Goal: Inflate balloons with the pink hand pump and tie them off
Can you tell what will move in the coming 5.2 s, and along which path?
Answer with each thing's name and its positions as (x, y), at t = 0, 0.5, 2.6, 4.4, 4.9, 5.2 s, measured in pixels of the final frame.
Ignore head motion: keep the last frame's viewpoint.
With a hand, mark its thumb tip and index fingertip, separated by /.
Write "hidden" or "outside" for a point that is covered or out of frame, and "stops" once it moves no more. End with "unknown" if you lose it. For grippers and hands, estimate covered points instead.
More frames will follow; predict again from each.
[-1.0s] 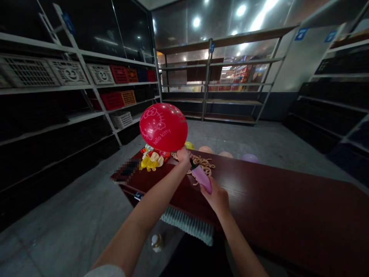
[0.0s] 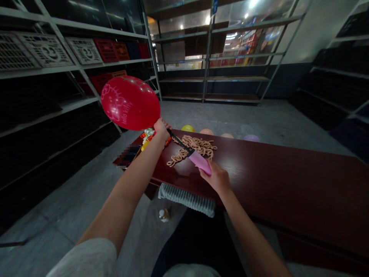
red Hello Kitty balloon: (131, 103) (154, 115) (133, 109) (186, 106) (245, 113) (236, 109)
pink hand pump: (199, 162) (201, 159) (197, 162) (236, 176) (222, 171) (222, 171)
left hand: (163, 117)/(162, 123) (184, 129)/(184, 136) (168, 125)/(166, 132) (194, 133)/(192, 134) unknown
right hand: (201, 169)/(205, 160) (203, 167)/(208, 159) (202, 170)/(203, 161) (212, 170)/(206, 163) (218, 142)/(211, 129) (222, 139)/(217, 132)

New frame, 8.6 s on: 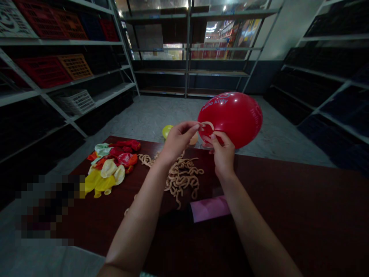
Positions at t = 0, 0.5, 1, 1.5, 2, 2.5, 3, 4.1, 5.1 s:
red Hello Kitty balloon: (231, 120) (204, 115) (200, 116) (196, 120) (204, 119) (233, 95) (234, 113) (219, 120) (219, 114)
short tan string: (207, 125) (208, 120) (211, 124) (218, 128) (216, 129) (206, 143) hidden (213, 152) (223, 147)
left hand: (199, 124)/(202, 128) (204, 139)/(210, 127) (206, 131)/(208, 132) (210, 143)/(215, 138) (206, 126)/(206, 128) (205, 126)/(204, 128) (211, 132)/(211, 132) (209, 143)/(213, 135) (214, 146)/(216, 143)
right hand: (212, 133)/(210, 133) (205, 134)/(202, 132) (207, 133)/(203, 132) (214, 128)/(205, 132) (216, 129)/(207, 125) (200, 142)/(197, 137) (205, 138)/(202, 144) (208, 139)/(211, 151) (219, 141)/(221, 139)

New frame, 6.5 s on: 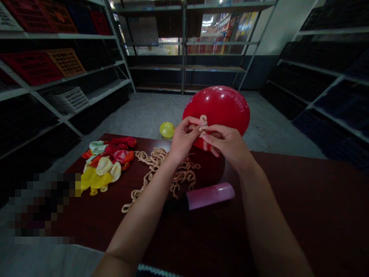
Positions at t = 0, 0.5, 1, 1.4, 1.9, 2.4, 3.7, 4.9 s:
red Hello Kitty balloon: (217, 113) (212, 117) (201, 103) (207, 106) (217, 110) (207, 107) (223, 93) (204, 92)
short tan string: (204, 124) (205, 120) (208, 112) (203, 115) (198, 118) (215, 116) (195, 121) (191, 126)
left hand: (207, 123)/(201, 126) (200, 113)/(202, 127) (209, 124)/(210, 126) (203, 120)/(202, 125) (201, 120)/(200, 128) (213, 130)/(214, 125) (194, 111)/(196, 113) (185, 110)/(188, 117)
right hand: (200, 135)/(199, 135) (203, 126)/(203, 129) (211, 122)/(209, 126) (205, 125)/(202, 128) (204, 128)/(198, 128) (211, 122)/(210, 125) (199, 126)/(199, 133) (196, 133)/(193, 136)

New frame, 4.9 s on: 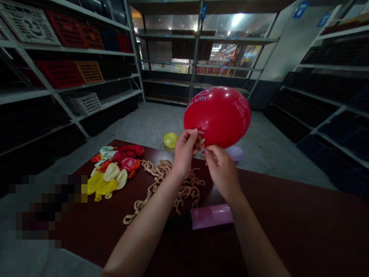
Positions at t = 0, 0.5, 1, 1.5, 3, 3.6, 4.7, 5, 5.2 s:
red Hello Kitty balloon: (217, 117) (201, 83) (222, 97) (214, 152) hidden hidden hidden hidden hidden
pink hand pump: (209, 216) (209, 216) (209, 216) (203, 224) (213, 249) (210, 258) outside stops
short tan string: (201, 144) (207, 136) (201, 120) hidden hidden hidden hidden hidden hidden
cream balloon: (111, 172) (111, 172) (111, 172) (111, 172) (137, 168) (163, 186) (146, 183) (142, 182) (148, 186)
left hand: (197, 129)/(199, 135) (208, 127)/(209, 131) (201, 131)/(202, 131) (157, 177)/(162, 174) (126, 167)/(137, 166) (166, 186)/(169, 189) (150, 177)/(157, 172) (148, 176)/(156, 173) (154, 179)/(161, 182)
right hand: (205, 150)/(201, 153) (207, 153)/(203, 141) (216, 195)/(206, 188) (206, 231)/(205, 212) (217, 244)/(200, 228) (210, 248)/(197, 236) (195, 267)/(193, 269) (192, 267)/(189, 264) (193, 266)/(190, 264)

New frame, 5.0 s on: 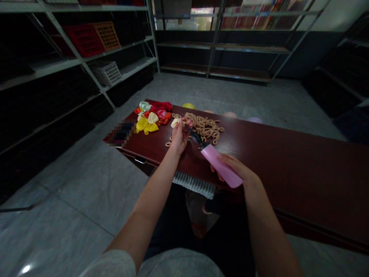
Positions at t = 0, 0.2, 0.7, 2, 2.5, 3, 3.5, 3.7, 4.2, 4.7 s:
pink hand pump: (219, 163) (219, 163) (221, 162) (217, 147) (220, 138) (220, 138) (223, 136) (227, 135) (229, 134) (217, 139)
cream balloon: (176, 122) (182, 123) (190, 123) (186, 110) (189, 113) (170, 77) (161, 63) (178, 51) (204, 88) (160, 85)
left hand: (181, 118)/(186, 118) (186, 119)/(190, 123) (197, 123)/(202, 126) (215, 105)/(207, 106) (206, 98)/(207, 113) (185, 75)/(189, 90) (182, 51)/(186, 79) (202, 49)/(203, 73) (227, 86)/(223, 106) (178, 79)/(183, 93)
right hand: (216, 157)/(212, 162) (216, 157)/(213, 162) (219, 155)/(215, 161) (211, 155)/(216, 140) (219, 144)/(224, 132) (224, 145)/(225, 133) (224, 144)/(228, 133) (226, 143)/(232, 133) (227, 143)/(233, 132) (220, 146)/(222, 134)

